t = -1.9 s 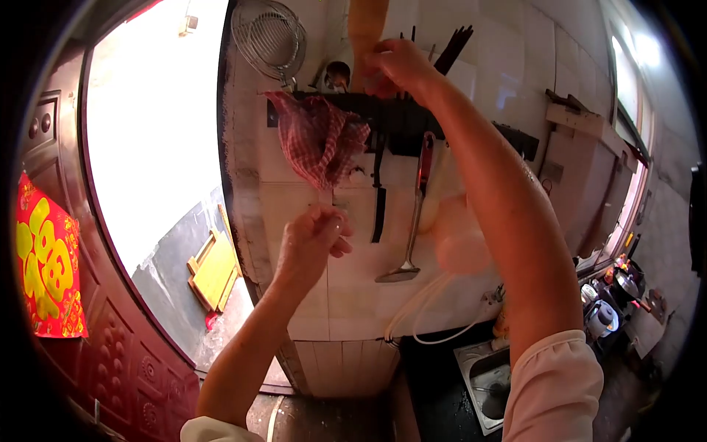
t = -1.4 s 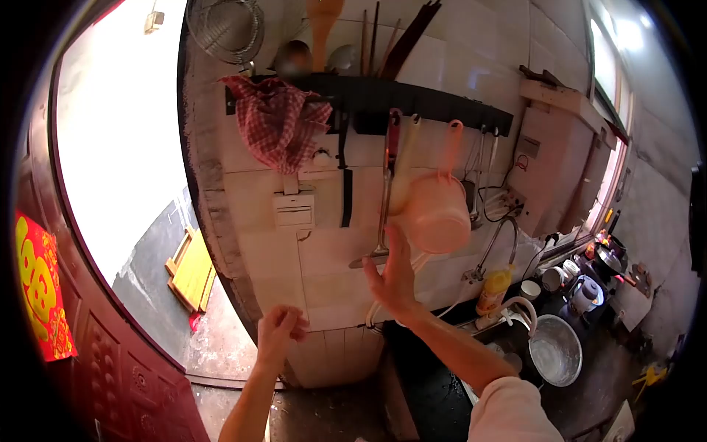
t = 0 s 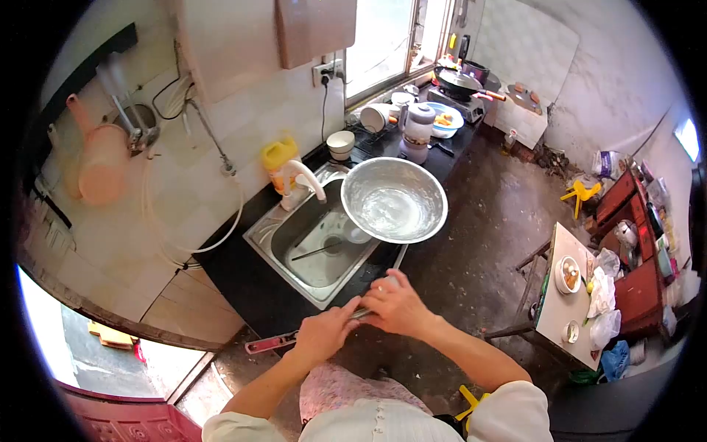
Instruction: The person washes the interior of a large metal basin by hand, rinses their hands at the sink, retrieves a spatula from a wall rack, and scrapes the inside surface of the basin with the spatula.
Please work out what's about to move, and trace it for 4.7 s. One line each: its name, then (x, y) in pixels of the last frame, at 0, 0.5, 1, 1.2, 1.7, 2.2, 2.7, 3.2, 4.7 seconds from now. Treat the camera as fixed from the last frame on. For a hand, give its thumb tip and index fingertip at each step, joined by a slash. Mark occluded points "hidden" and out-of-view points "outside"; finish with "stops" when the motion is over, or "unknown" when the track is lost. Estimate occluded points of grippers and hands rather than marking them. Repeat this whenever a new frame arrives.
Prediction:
metal spatula with red handle: (331, 324) (377, 244) (394, 197) (419, 186) (439, 188) (445, 185) (442, 193) (442, 194) (435, 177)
large metal basin: (394, 200) (394, 200) (393, 204) (386, 213) (385, 209) (383, 212) (389, 209) stops
left hand: (357, 327)/(354, 304) (372, 263)/(370, 241) (380, 232)/(382, 214) (403, 225)/(403, 209) (428, 214)/(423, 204) (433, 213)/(428, 203) (429, 213)/(423, 206) (431, 204)/(425, 198) (424, 182)/(418, 177)
right hand: (366, 322)/(363, 298) (406, 231)/(406, 214) (442, 183)/(445, 176) (431, 186)/(430, 183) (434, 196)/(431, 196) (437, 211)/(432, 208) (438, 211)/(431, 206) (437, 215)/(431, 217) (429, 221)/(424, 223)

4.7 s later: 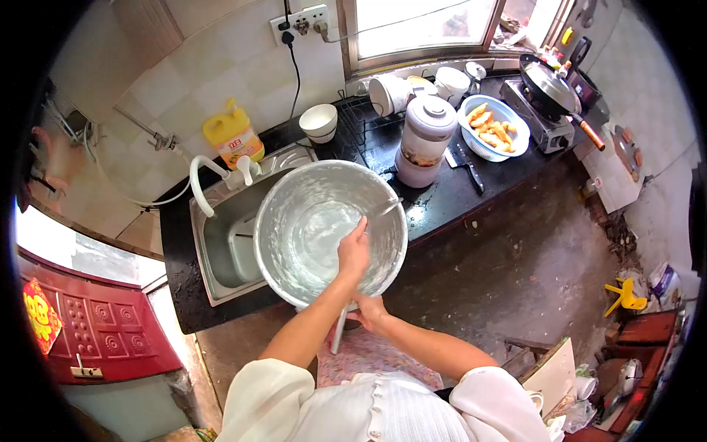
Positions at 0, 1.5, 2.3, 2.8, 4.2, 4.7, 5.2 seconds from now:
metal spatula with red handle: (356, 254) (334, 248) (325, 251) (330, 257) (319, 260) stops
large metal basin: (330, 234) (325, 249) (321, 249) (317, 252) (314, 248) (317, 243) (323, 255)
left hand: (365, 239)/(366, 224) (338, 247)/(340, 227) (325, 228)/(325, 213) (330, 233)/(329, 221) (328, 226)/(331, 207) (336, 240)/(339, 225) (339, 251)/(351, 238)
right hand: (348, 290)/(352, 283) (383, 278)/(395, 255) (386, 247)/(392, 230) (382, 244)/(386, 224) (379, 239)/(385, 225) (391, 222)/(385, 220) (389, 216)/(385, 218)

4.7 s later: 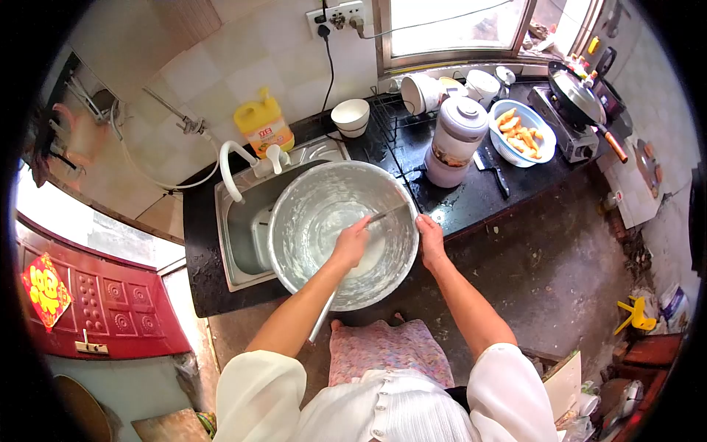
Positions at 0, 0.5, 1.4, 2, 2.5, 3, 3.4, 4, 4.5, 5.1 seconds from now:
metal spatula with red handle: (346, 254) (346, 252) (336, 279) (313, 280) (314, 283) (330, 277) (355, 285) (348, 276) (324, 274) (298, 299)
left hand: (363, 234)/(367, 219) (366, 244)/(378, 232) (362, 274)/(377, 264) (340, 277)/(357, 271) (343, 280)/(358, 273) (356, 272)/(368, 265) (373, 263)/(379, 249) (364, 251)/(368, 239) (337, 269)/(333, 249) (318, 312)/(312, 279)
right hand: (419, 219)/(412, 217) (416, 213)/(412, 215) (418, 204)/(418, 210) (419, 205)/(423, 213) (413, 209)/(421, 214) (413, 208)/(422, 214) (419, 209)/(422, 216) (417, 223)/(415, 230) (421, 215)/(412, 224) (411, 218)/(408, 222)

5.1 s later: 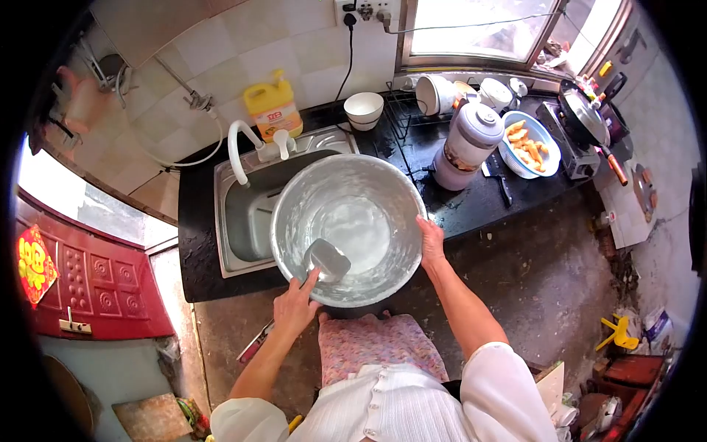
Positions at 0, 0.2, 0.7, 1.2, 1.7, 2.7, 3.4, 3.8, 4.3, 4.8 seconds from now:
metal spatula with red handle: (300, 291) (300, 292) (293, 298) (294, 300) (279, 302) (171, 312) (183, 254) (202, 236) (187, 250) (173, 265)
large metal basin: (348, 230) (348, 226) (342, 228) (341, 228) (331, 230) (185, 258) (181, 246) (181, 242) stops
left hand: (320, 305)/(316, 271) (318, 301)/(315, 270) (309, 301)/(305, 274) (302, 301)/(301, 275) (291, 296)/(295, 274) (174, 311)/(172, 296) (180, 247)/(182, 237) (148, 240)/(148, 234) (158, 234)/(161, 229) (159, 236)/(162, 231)
right hand: (419, 217)/(416, 221) (417, 218)/(414, 228) (428, 223)/(429, 239) (379, 221)/(376, 218) (413, 215)/(426, 206) (236, 246)/(245, 254) (182, 237)/(187, 235) (190, 230)/(198, 216) (175, 241)/(178, 240) (165, 249)/(167, 249)

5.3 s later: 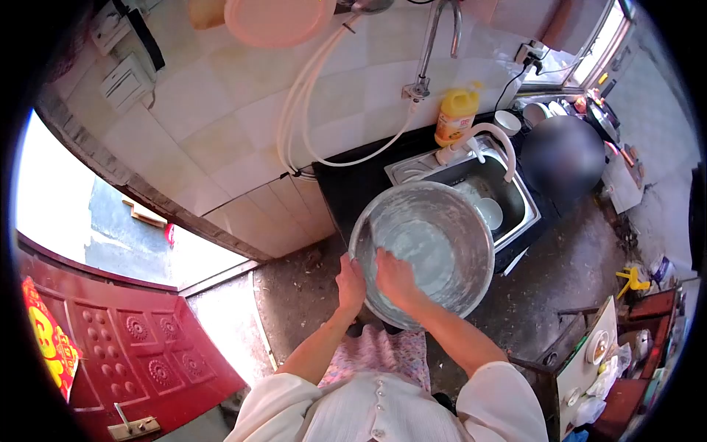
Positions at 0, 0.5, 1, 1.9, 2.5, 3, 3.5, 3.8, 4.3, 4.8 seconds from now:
metal spatula with red handle: (395, 276) (407, 246) (391, 276) (417, 256) (434, 258) (417, 277) (410, 292) (369, 293) (389, 305) (393, 335)
large metal basin: (421, 255) (422, 256) (421, 257) (421, 257) (420, 255) (421, 264) (419, 274) (419, 274) (430, 256) (408, 264)
left hand: (355, 261)/(351, 255) (356, 264)/(353, 257) (355, 264)/(351, 257) (356, 268)/(352, 263) (356, 272)/(352, 269) (352, 271)/(350, 266) (408, 315)/(406, 295) (362, 321)/(367, 292) (378, 327)/(392, 303) (385, 355)/(395, 330)
right hand: (383, 260)/(385, 254) (396, 236)/(397, 227) (375, 258)/(375, 245) (400, 227)/(400, 223) (410, 219)/(411, 220) (392, 245)/(393, 252) (413, 249)/(409, 255) (444, 257)/(445, 256) (489, 274)/(501, 255) (470, 271)/(479, 256)

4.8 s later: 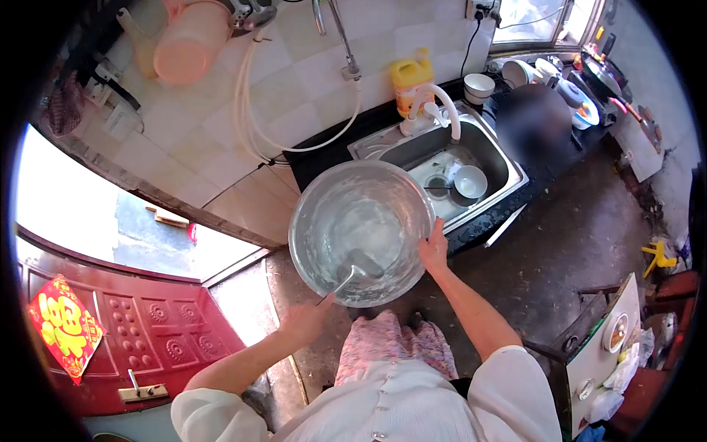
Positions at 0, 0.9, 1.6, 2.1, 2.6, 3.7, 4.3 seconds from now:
metal spatula with red handle: (329, 296) (342, 278) (337, 266) (365, 273) (373, 278) (386, 254) (372, 239)
large metal basin: (362, 233) (357, 236) (350, 243) (350, 245) (350, 243) (345, 232) (347, 231)
left hand: (319, 314)/(331, 291) (332, 299)/(344, 271) (333, 283)/(343, 260) (356, 291)/(362, 278) (369, 292)/(374, 279) (388, 257)/(394, 248) (374, 240)/(371, 230)
right hand: (426, 238)/(435, 222) (419, 235)/(429, 223) (414, 237)/(422, 225) (422, 223)/(414, 225) (421, 221)/(418, 225) (404, 246)/(410, 237) (403, 253)/(410, 245)

